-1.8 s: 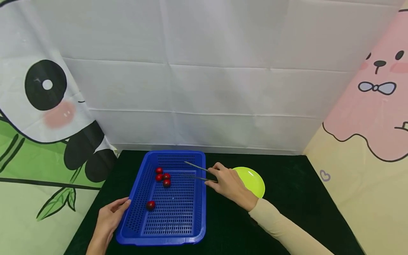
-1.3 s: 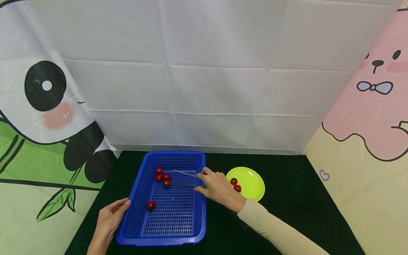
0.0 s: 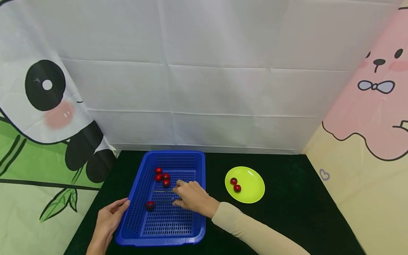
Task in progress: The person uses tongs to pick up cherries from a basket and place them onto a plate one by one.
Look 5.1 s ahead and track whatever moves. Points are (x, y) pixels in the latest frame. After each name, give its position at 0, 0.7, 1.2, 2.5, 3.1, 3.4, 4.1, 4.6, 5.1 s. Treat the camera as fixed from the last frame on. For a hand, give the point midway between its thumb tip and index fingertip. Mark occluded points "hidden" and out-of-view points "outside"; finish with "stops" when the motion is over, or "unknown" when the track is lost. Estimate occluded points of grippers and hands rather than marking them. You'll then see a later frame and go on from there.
metal tongs: (170, 197) (166, 201) (165, 202) (173, 196) (181, 191) (184, 190) (196, 184) (208, 180) (222, 178)
dark red cherry: (150, 205) (150, 205) (150, 205) (157, 196) (165, 188) (167, 185) (179, 176) (190, 170) (206, 165)
right hand: (167, 197) (164, 200) (163, 202) (173, 197) (183, 193) (186, 192) (198, 188) (209, 186) (223, 185)

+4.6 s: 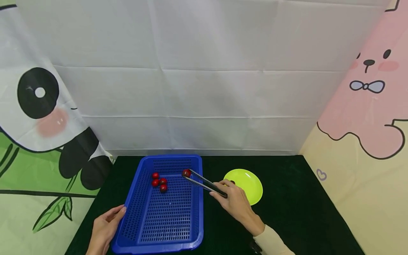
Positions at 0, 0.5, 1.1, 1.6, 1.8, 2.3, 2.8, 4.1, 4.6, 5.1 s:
metal tongs: (205, 183) (219, 181) (236, 185) (247, 191) (251, 194) (256, 199) (259, 200) (258, 196) (259, 194) (257, 189)
dark red cherry: (187, 174) (203, 169) (220, 170) (231, 176) (235, 180) (241, 186) (244, 189) (242, 191) stops
right hand: (206, 189) (221, 188) (236, 191) (247, 197) (250, 200) (256, 205) (260, 206) (257, 200) (259, 198) (258, 193)

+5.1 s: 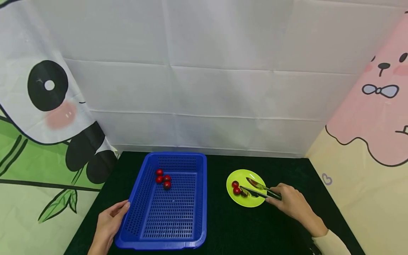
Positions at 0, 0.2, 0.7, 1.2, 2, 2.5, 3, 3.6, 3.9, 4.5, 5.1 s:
metal tongs: (261, 191) (259, 186) (255, 178) (251, 174) (235, 169) (227, 169) (216, 170) (205, 172) (202, 174) (193, 177) (185, 180)
right hand: (261, 195) (260, 191) (256, 184) (250, 179) (234, 173) (226, 172) (215, 174) (205, 174) (199, 175) (192, 176) (184, 180)

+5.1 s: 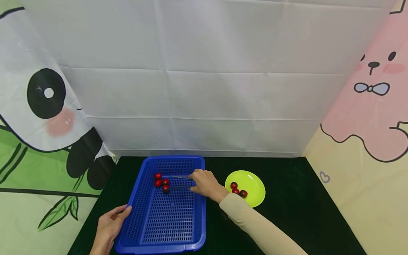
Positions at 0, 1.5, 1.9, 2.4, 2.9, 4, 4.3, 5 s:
metal tongs: (184, 182) (179, 188) (179, 186) (182, 183) (185, 181) (199, 178) (205, 176) (220, 175)
red cherry: (166, 189) (166, 189) (167, 186) (168, 182) (170, 179) (184, 172) (189, 169) (203, 166)
right hand: (183, 182) (177, 188) (178, 187) (181, 184) (185, 184) (200, 181) (206, 180) (220, 180)

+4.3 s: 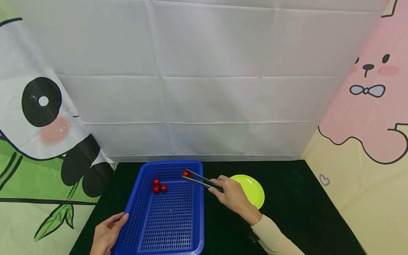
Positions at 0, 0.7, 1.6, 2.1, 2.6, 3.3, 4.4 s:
metal tongs: (203, 181) (218, 180) (238, 183) (248, 186) (254, 189) stops
red cherry: (187, 174) (201, 171) (220, 172) (232, 175) (238, 178) (243, 183) (242, 185)
right hand: (204, 185) (218, 185) (237, 189) (248, 192) (253, 194) stops

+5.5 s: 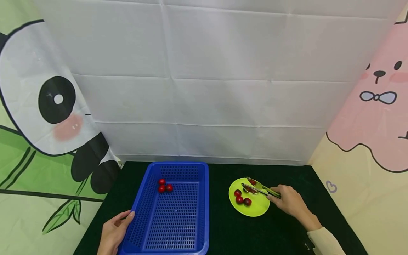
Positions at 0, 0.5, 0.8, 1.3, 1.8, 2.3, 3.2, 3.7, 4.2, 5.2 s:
metal tongs: (262, 189) (259, 185) (256, 183) (250, 180) (240, 177) (231, 174) (216, 174) (207, 175) (198, 180) (185, 186)
right hand: (261, 193) (258, 189) (256, 187) (249, 184) (240, 181) (231, 177) (216, 176) (206, 176) (196, 181) (185, 188)

